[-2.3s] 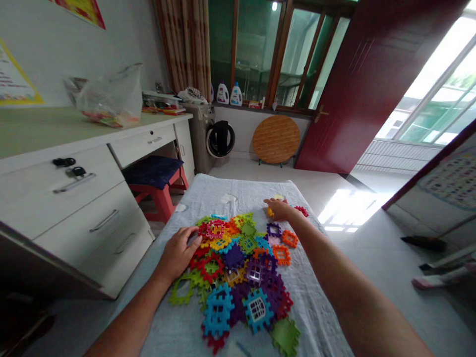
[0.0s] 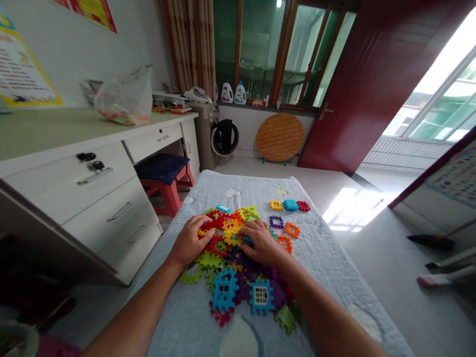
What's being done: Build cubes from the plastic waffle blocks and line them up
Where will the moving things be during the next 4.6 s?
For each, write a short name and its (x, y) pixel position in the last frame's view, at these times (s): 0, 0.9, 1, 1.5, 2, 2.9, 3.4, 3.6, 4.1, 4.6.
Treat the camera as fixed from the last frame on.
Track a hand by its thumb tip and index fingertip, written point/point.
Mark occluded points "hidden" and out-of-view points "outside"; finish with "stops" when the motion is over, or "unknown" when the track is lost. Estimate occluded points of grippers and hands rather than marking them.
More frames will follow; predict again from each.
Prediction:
yellow waffle block: hidden (245, 230) (245, 230) (245, 230) (245, 230) (245, 230) (245, 230) (245, 230) (245, 230) (234, 225)
right hand: (242, 247)/(238, 239) (259, 224)/(258, 225) (260, 223)/(258, 220) (235, 227)/(231, 225) (255, 233)/(252, 232) (253, 236)/(248, 221) (252, 236)/(251, 222) (253, 232)/(254, 226) (253, 232)/(256, 222) (236, 232)/(239, 218)

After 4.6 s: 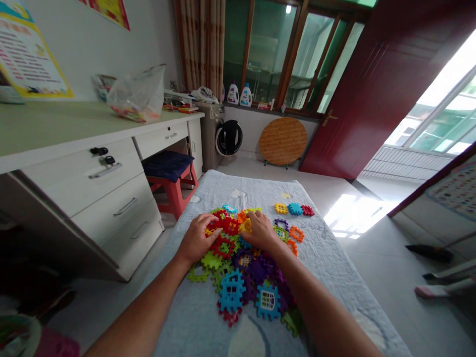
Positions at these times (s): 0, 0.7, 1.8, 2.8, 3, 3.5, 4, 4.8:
yellow waffle block: (245, 226) (269, 210) (269, 213) (281, 208) stops
left hand: (219, 228)/(219, 221) (219, 229)/(219, 222) (219, 229)/(218, 221) (220, 228)/(218, 221) (218, 227)/(215, 218) (222, 229)/(220, 223) (246, 215)/(248, 209) (267, 252)/(280, 257)
right hand: (242, 233)/(246, 220) (268, 217)/(268, 202) (271, 220)/(265, 206) (284, 210)/(279, 196) (296, 215)/(291, 206) (297, 230)/(286, 224) (296, 228)/(287, 220) (289, 226)/(282, 223)

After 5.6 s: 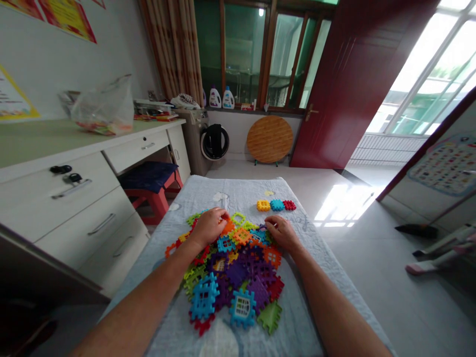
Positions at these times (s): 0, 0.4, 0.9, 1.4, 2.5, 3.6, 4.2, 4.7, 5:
orange solid waffle block: (228, 226) (222, 244) (221, 239) (245, 232) (251, 206) stops
left hand: (224, 221)/(229, 221) (222, 252)/(224, 243) (224, 250)/(226, 231) (249, 239)/(241, 231) (249, 215)/(250, 204) (246, 214)/(249, 207) (249, 213)/(250, 202) (232, 209)/(238, 204) (229, 222)/(239, 215)

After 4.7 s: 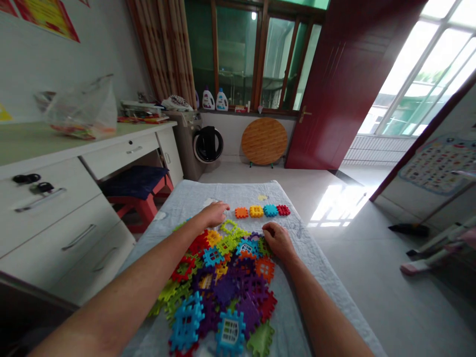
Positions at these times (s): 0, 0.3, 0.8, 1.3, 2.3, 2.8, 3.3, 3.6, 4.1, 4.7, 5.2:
lime green window waffle block: (231, 243) (231, 243) (231, 243) (229, 244) (226, 230) (231, 225) (227, 212) stops
left hand: (223, 216)/(229, 211) (219, 231)/(231, 223) (219, 228)/(222, 221) (226, 258)/(228, 245) (218, 239)/(225, 226) (223, 235)/(230, 228) (222, 218)/(227, 209) (223, 220)/(227, 212) (225, 220)/(228, 212) (227, 219)/(231, 205) (230, 254)/(231, 243)

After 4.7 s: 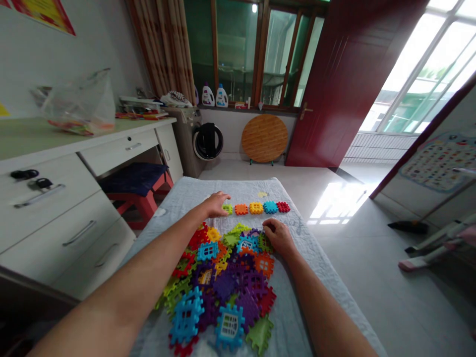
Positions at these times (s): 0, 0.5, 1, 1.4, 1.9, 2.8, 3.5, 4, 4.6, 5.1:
green solid waffle block: (231, 239) (231, 239) (231, 239) (221, 251) (222, 258) (237, 239) (239, 239) (213, 205) stops
green cutout waffle block: hidden (264, 244) (267, 235) (261, 226) (248, 228) hidden hidden hidden hidden hidden
left hand: (226, 216)/(230, 202) (230, 250)/(231, 240) (221, 242)/(224, 240) (216, 263)/(228, 247) (218, 269)/(230, 249) (238, 249)/(244, 231) (239, 250)/(244, 232) (211, 213)/(213, 202) (206, 217)/(210, 212) (206, 217)/(211, 211)
right hand: (266, 228)/(262, 227) (268, 236)/(261, 228) (266, 242)/(259, 231) (260, 231)/(260, 229) (250, 235)/(250, 223) (247, 239)/(246, 227) (245, 244)/(242, 230) (263, 226)/(263, 215) stops

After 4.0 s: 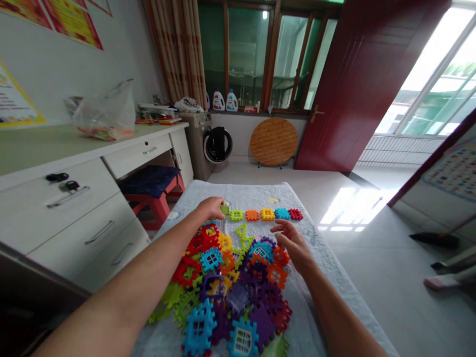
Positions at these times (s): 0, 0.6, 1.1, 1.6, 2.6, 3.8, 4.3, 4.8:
left hand: (222, 218)/(224, 207) (217, 221)/(221, 217) (217, 222)/(222, 215) (212, 222)/(213, 219) (183, 246)/(184, 238) (183, 243)/(187, 238) (179, 240)/(184, 236) (183, 243)/(187, 238)
right hand: (276, 234)/(276, 223) (277, 234)/(277, 224) (277, 235)/(276, 225) (274, 238)/(272, 230) (276, 238)/(271, 235) (286, 232)/(282, 228) (265, 265)/(255, 246) (272, 268)/(259, 246)

